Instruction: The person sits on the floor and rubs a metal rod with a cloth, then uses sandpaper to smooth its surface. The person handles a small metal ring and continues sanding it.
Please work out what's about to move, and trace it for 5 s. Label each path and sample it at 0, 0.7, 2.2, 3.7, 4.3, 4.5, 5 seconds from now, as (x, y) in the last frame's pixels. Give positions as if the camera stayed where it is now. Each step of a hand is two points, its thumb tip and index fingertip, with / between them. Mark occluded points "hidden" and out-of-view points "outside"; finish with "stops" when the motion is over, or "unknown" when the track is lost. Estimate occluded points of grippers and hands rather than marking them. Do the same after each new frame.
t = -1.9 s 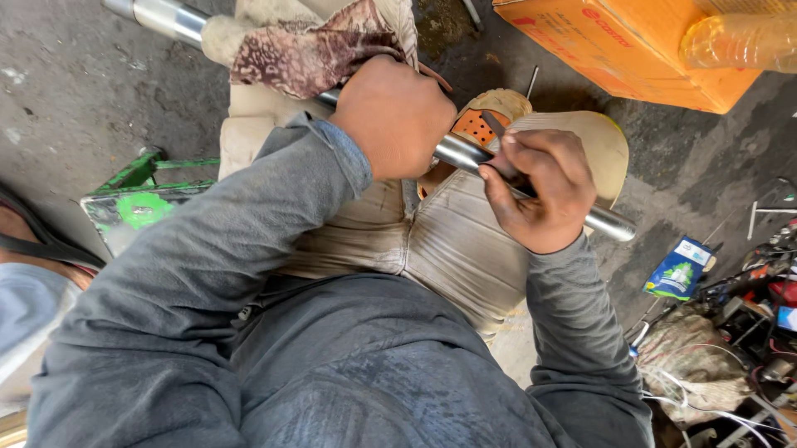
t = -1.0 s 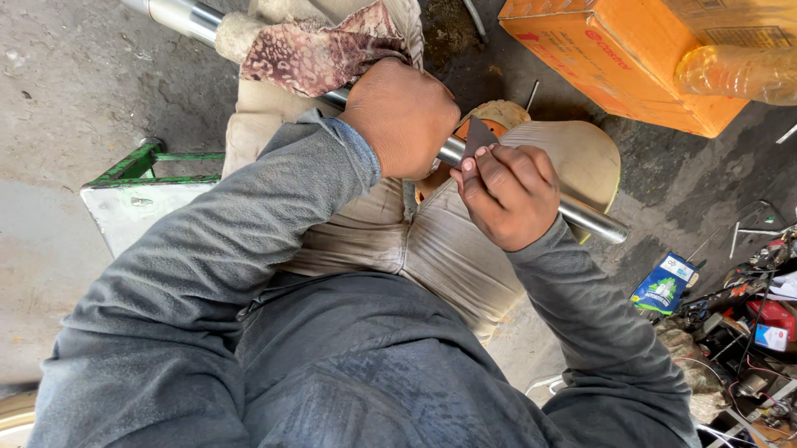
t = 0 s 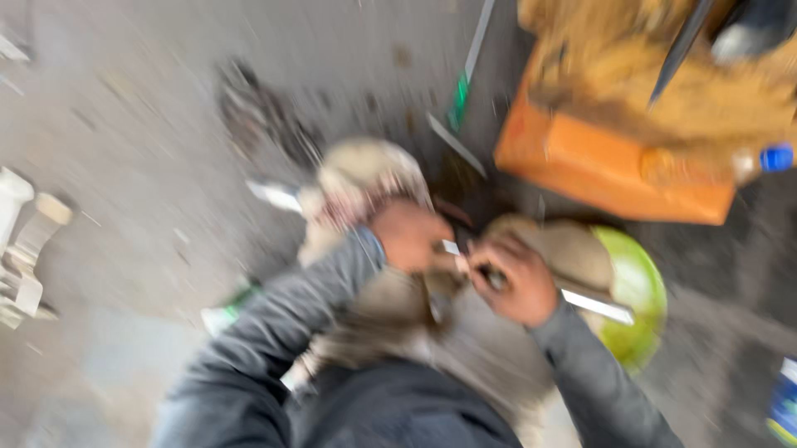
chrome metal fork tube: (442, 249) (441, 250) (429, 264) (438, 256) (433, 262) (433, 258) (440, 257)
maroon patterned cloth: (349, 202) (351, 196) (350, 216) (345, 210) (353, 216) (358, 216) (412, 226)
folded sandpaper piece: (472, 248) (469, 247) (474, 270) (477, 267) (571, 256) (571, 238) (553, 218)
left hand: (464, 270)/(462, 242) (454, 259)/(431, 246) (448, 275)/(439, 261) (451, 282)/(425, 253) (452, 288)/(443, 252) (455, 266)/(448, 253) (523, 290)/(524, 270)
right hand: (471, 273)/(473, 263) (512, 248)/(505, 236) (506, 269)/(500, 254) (474, 259)/(480, 239) (561, 245)/(568, 246) (569, 224)/(572, 228) (550, 209)/(553, 213)

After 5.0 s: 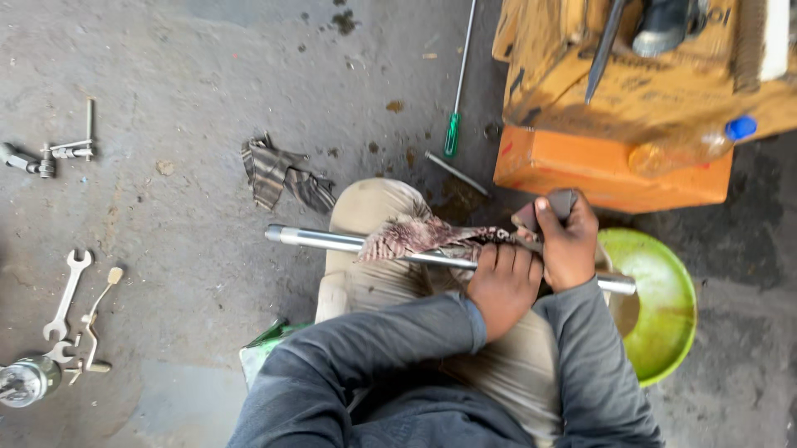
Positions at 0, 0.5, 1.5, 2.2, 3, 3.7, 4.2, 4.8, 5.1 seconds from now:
chrome metal fork tube: (448, 261) (447, 256) (448, 260) (461, 255) (440, 254) (431, 242) (447, 237) (449, 252) (448, 268)
maroon patterned cloth: (417, 236) (406, 229) (404, 247) (405, 240) (370, 236) (374, 223) (387, 218) (395, 240) (392, 257)
folded sandpaper piece: (545, 209) (550, 208) (553, 215) (544, 215) (569, 223) (518, 243) (525, 226) (536, 250) (539, 267)
left hand: (530, 280)/(527, 261) (422, 263)/(439, 234) (420, 272)/(425, 263) (471, 251)/(474, 244) (428, 243)/(433, 235) (440, 257)/(444, 242) (441, 246)/(449, 237) (459, 264)/(456, 244) (456, 284)/(462, 244)
right hand: (541, 201)/(545, 205) (548, 200)/(550, 204) (554, 202)/(555, 208) (540, 207)/(544, 214) (567, 208)/(567, 209) (504, 240)/(518, 229) (513, 222)/(527, 212) (525, 245)/(536, 242) (529, 264)/(534, 258)

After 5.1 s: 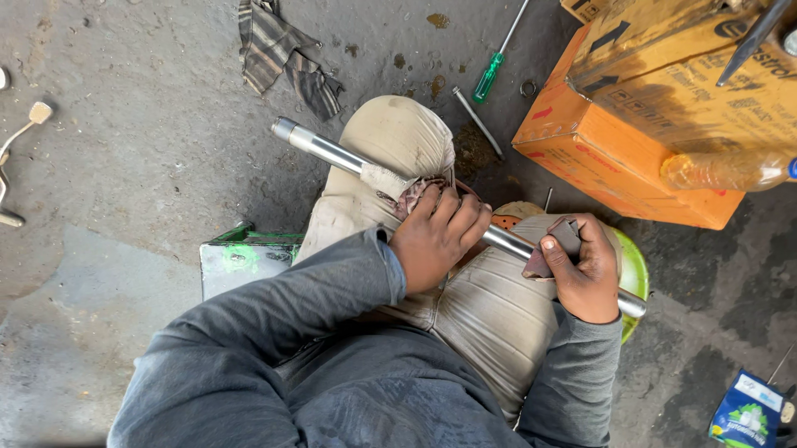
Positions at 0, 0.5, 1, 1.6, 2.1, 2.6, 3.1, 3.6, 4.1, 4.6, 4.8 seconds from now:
chrome metal fork tube: (461, 221) (445, 208) (436, 198) (438, 194) (436, 194) (436, 194) (431, 199) (432, 202) (436, 203) (432, 208) (433, 209)
maroon patterned cloth: (405, 192) (402, 185) (397, 175) (403, 170) (401, 170) (399, 175) (399, 182) (401, 185) stops
folded sandpaper piece: (554, 246) (546, 243) (524, 218) (528, 214) (543, 215) (531, 203) (526, 219) (533, 218) (526, 207) (528, 229) (526, 216)
left hand: (465, 240)/(487, 201) (462, 233)/(477, 213) (471, 210)/(467, 209) (483, 218)/(475, 210) (476, 221)/(470, 213) (478, 220)/(472, 207) (473, 214)/(472, 205) (475, 216)/(475, 205) (479, 225)/(474, 208) (485, 249)/(480, 221) (484, 252)/(483, 223)
right hand: (545, 241)/(552, 237) (534, 236)/(551, 232) (509, 216)/(531, 204) (511, 208)/(536, 196) (524, 207)/(555, 202) (513, 204)/(546, 191) (506, 217)/(543, 202) (513, 215)/(546, 200) (507, 206)/(541, 189) (506, 225)/(544, 209) (507, 215)/(542, 200)

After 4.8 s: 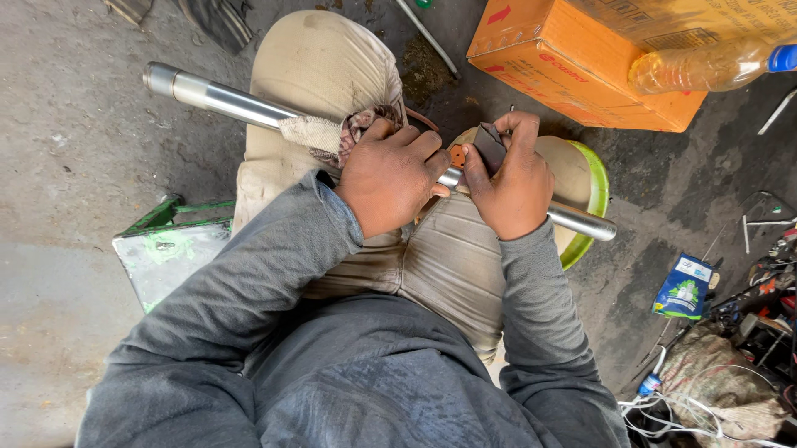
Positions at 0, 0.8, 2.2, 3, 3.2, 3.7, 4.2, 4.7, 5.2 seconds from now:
chrome metal fork tube: (380, 154) (387, 156) (485, 208) (509, 238) (511, 238) (399, 201) outside outside outside
maroon patterned cloth: (336, 134) (335, 132) (410, 119) stops
folded sandpaper piece: (487, 148) (489, 155) (552, 227) (545, 237) (547, 238) hidden hidden hidden hidden
left hand: (444, 196)/(439, 163) (425, 169)/(425, 157) (284, 74)/(274, 56) (359, 178)/(355, 137) (374, 185)/(384, 146) (272, 159)/(272, 121) outside outside outside
right hand: (466, 150)/(503, 128) (469, 151)/(510, 132) (527, 219)/(576, 207) (519, 234)/(554, 220) (519, 236)/(559, 222) (413, 317)/(398, 304) (382, 173)/(398, 147) (408, 184)/(410, 158) (390, 194)/(388, 169)

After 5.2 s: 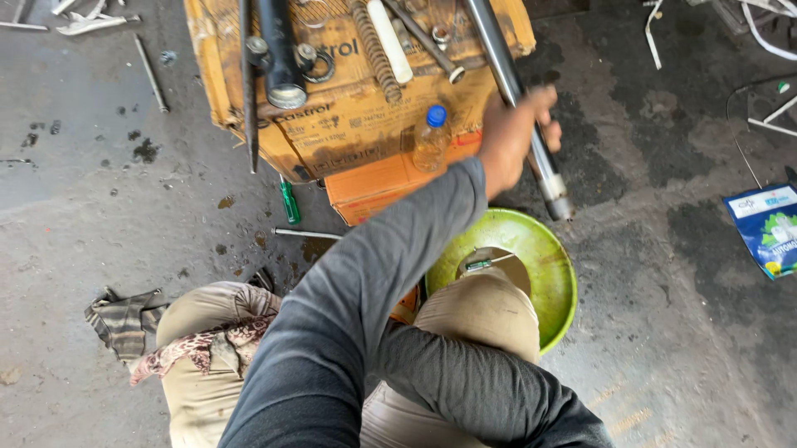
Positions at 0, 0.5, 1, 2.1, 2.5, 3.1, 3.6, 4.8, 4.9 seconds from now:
chrome metal fork tube: (511, 87) (472, 47) (386, 114) stops
folded sandpaper piece: hidden hidden hidden hidden hidden (355, 222) (338, 241) (323, 242) (324, 236)
small metal ring bushing: (441, 35) (441, 35) (441, 35) hidden hidden (293, 242) (321, 248) (309, 247) (317, 252)
left hand: (551, 92)/(543, 102) (530, 95)/(516, 110) (527, 103)/(527, 128) (438, 28)/(435, 10) (313, 190)/(296, 175) (278, 237)/(293, 227) (311, 245)/(327, 236) (287, 233)/(315, 254) (298, 235)/(323, 259)
right hand: (299, 380)/(291, 361) (290, 364)/(285, 346) (286, 361)/(282, 344) (300, 345)/(290, 311) (330, 266)/(330, 221) (344, 209)/(350, 215) (328, 222)/(340, 233) (309, 227)/(327, 233) (313, 222)/(330, 230)

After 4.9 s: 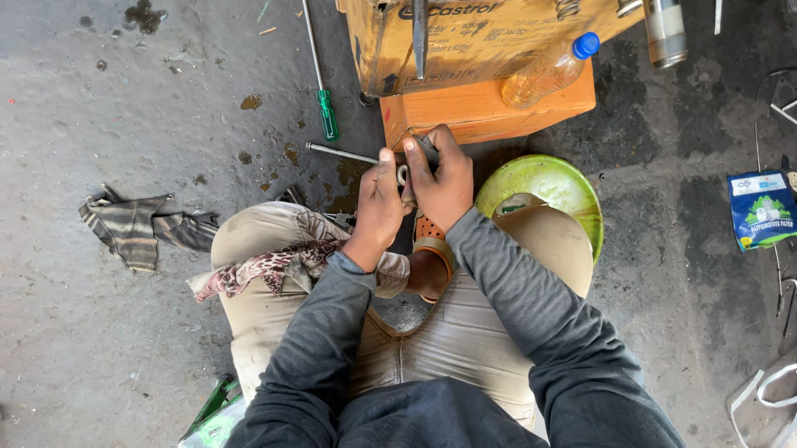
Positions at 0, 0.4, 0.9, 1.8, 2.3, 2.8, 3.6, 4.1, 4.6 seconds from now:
folded sandpaper piece: (420, 159) (444, 154) (419, 165) (441, 153) (417, 158) (407, 146) (398, 149) (367, 151) (373, 153)
small metal ring bushing: (402, 175) (390, 173) (401, 179) (401, 159) (404, 157) (386, 151) (385, 149) hidden hidden
left hand: (385, 153)/(406, 184) (368, 148)/(393, 182) (380, 159)/(400, 190) (381, 153)/(402, 145) (396, 158)/(405, 155) (372, 149)/(379, 147) (383, 145)/(389, 137) (364, 139)/(364, 138) (344, 127)/(353, 130)
right hand: (410, 142)/(427, 153) (439, 131)/(447, 152) (408, 143)/(419, 149) (437, 124)/(448, 143) (414, 136)/(424, 141) (418, 143)/(396, 145) (396, 153)/(398, 142) (371, 156)/(371, 142) (377, 150)/(376, 145)

